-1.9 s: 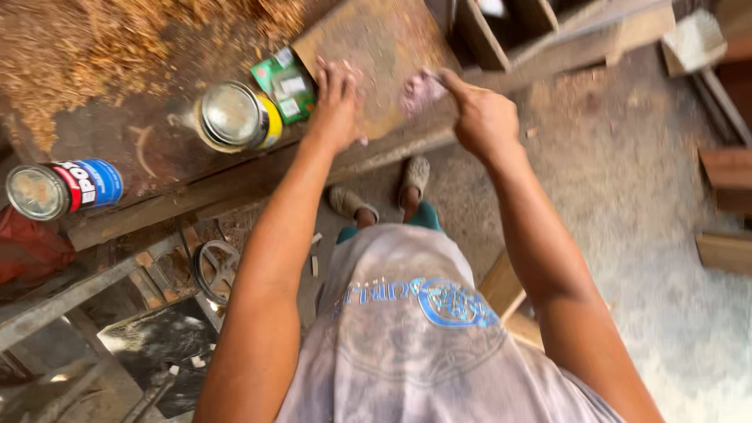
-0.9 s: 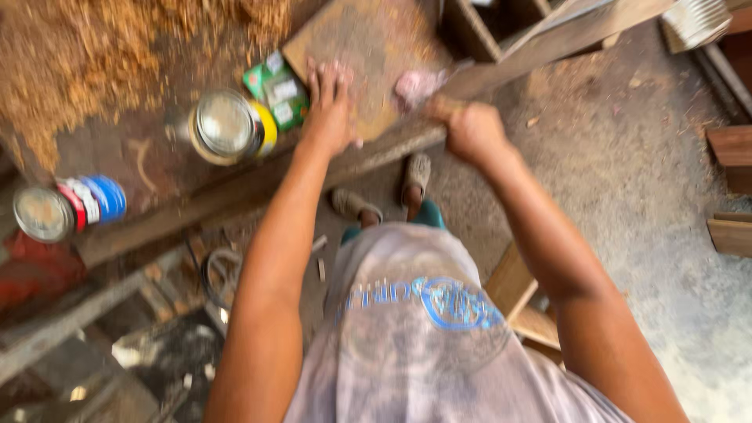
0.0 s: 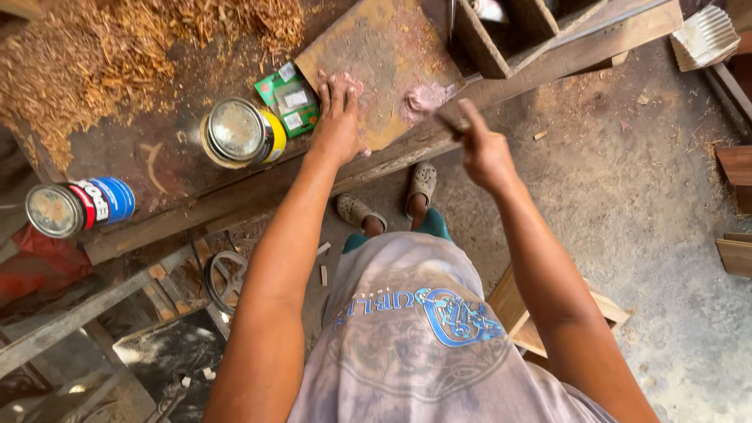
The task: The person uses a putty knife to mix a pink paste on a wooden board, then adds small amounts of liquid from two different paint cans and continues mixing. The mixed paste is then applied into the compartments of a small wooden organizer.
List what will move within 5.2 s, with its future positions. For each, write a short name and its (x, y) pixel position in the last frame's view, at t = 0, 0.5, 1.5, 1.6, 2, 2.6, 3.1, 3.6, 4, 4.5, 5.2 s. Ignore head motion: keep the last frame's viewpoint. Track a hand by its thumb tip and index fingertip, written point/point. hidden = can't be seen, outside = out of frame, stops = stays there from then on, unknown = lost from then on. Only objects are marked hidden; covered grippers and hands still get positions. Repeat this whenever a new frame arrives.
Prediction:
dark-handled putty knife: (449, 123) (442, 109) (424, 120) (440, 122) (436, 98) (446, 113) (444, 106) (454, 113) (446, 116) (446, 111) (454, 148)
left hand: (367, 152)/(350, 85) (366, 154)/(349, 87) (363, 154)/(347, 88) (362, 153)/(347, 86) (363, 152)/(358, 99) (362, 154)/(346, 88) stops
right hand: (462, 136)/(461, 104) (458, 125)/(457, 92) (458, 136)/(435, 108) (457, 135)/(437, 111) (456, 132)/(440, 112) (484, 146)/(453, 110) (466, 138)/(453, 113) (464, 142)/(470, 100) (468, 146)/(454, 111) (474, 141)/(454, 117) (454, 158)/(453, 144)

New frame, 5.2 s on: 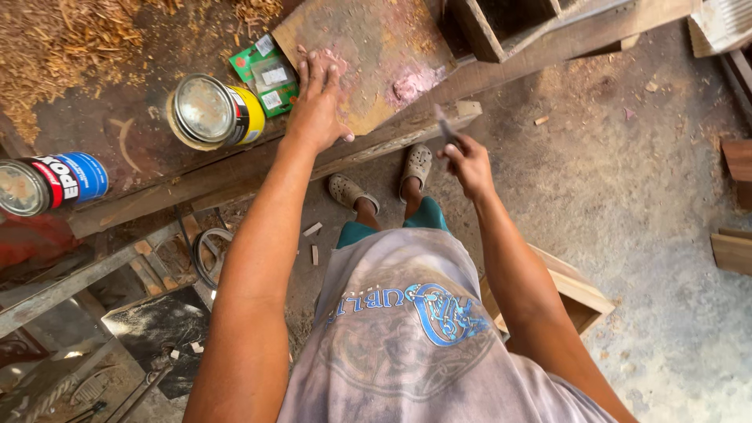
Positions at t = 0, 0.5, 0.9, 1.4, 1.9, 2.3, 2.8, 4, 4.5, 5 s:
dark-handled putty knife: (448, 130) (451, 96) (462, 85) (448, 130) (449, 131) (434, 104) (434, 105) (451, 94) (432, 118) (443, 98)
right hand: (447, 142)/(448, 127) (450, 108)/(450, 100) (461, 100)/(444, 96) (456, 141)/(448, 156) (452, 137)/(442, 134) (435, 115)/(434, 120) (439, 111)/(423, 111) (462, 121)/(457, 106) (450, 129)/(449, 106) (460, 114)/(443, 103)

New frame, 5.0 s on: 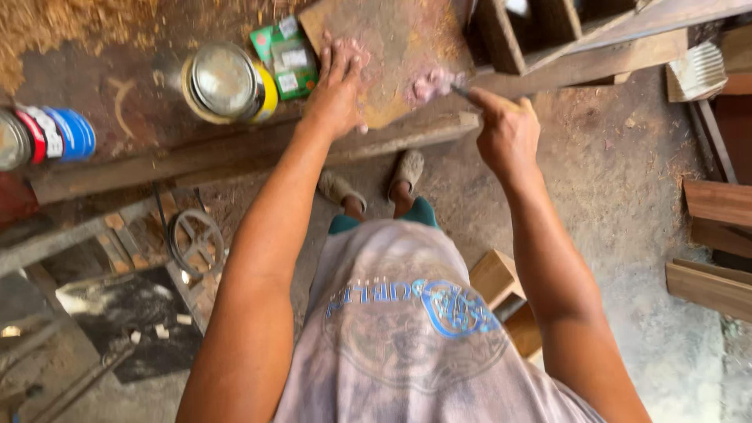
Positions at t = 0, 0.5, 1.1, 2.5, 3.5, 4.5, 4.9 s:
dark-handled putty knife: (463, 90) (453, 101) (493, 164) (722, 97) outside outside outside
left hand: (361, 126)/(353, 51) (354, 127)/(345, 52) (362, 100)/(357, 27) outside outside outside outside
right hand: (479, 108)/(462, 96) (477, 131)/(459, 97) (510, 173)/(505, 152) (728, 112)/(737, 84) outside outside outside

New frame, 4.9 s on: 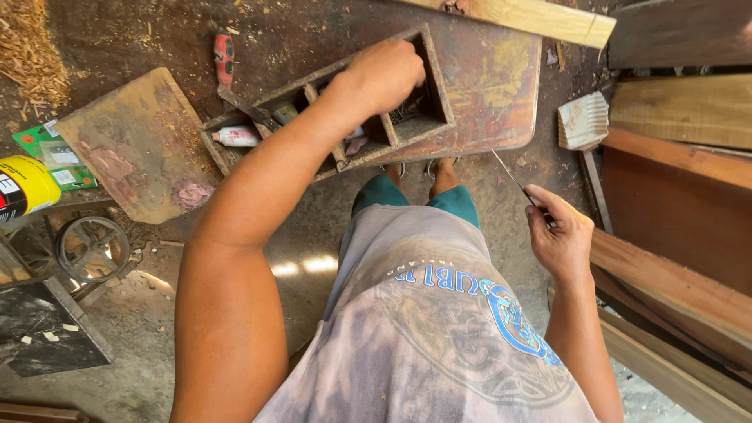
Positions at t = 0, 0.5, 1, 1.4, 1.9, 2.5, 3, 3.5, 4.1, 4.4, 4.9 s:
left hand: (404, 82)/(406, 87) (400, 68)/(400, 69) (400, 79)/(393, 87) (391, 71)/(394, 70) (392, 87)/(388, 95) (390, 104)/(387, 104) (382, 73)/(385, 74) (385, 77)/(388, 81) (394, 83)/(397, 87) (391, 91)/(392, 90) (389, 85)/(387, 84)

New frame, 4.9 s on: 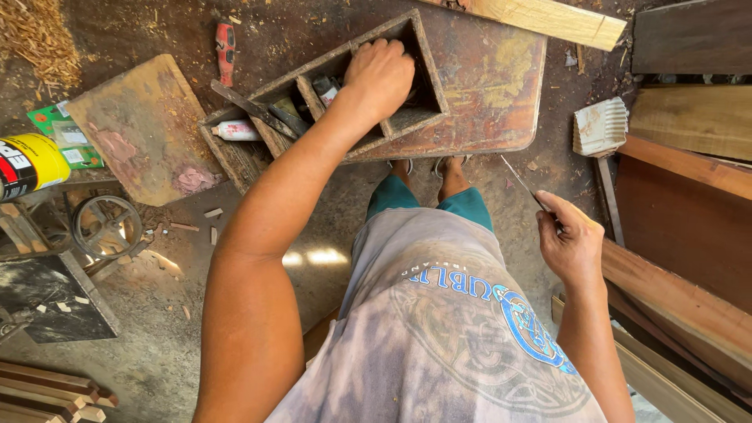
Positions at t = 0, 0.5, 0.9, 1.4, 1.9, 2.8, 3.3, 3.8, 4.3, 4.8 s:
dark-handled putty knife: (532, 194) (536, 192) (543, 185) (554, 187) (569, 157) (563, 164) (566, 162) (575, 163) (604, 154) (520, 142)
four-compartment wooden organizer: (327, 102) (327, 113) (341, 120) (334, 118) (348, 124) (334, 108) (335, 104) (345, 100) (319, 119) (349, 133)
left hand: (400, 77)/(399, 76) (415, 111)/(411, 108) (438, 159)/(434, 153) (433, 169)/(428, 153) (448, 176)/(445, 155) (433, 161)/(431, 155) (433, 172)/(429, 161) (430, 130)/(423, 124) (423, 154)/(417, 138) (193, 194)/(181, 194)
right hand: (541, 213)/(541, 194) (545, 208)/(546, 191) (551, 201)/(552, 182) (561, 200)/(560, 181) (592, 180)/(588, 168) (584, 186)/(580, 166) (584, 181)/(579, 161) (588, 180)/(582, 161) (586, 164)/(592, 139) (466, 165)/(517, 121)

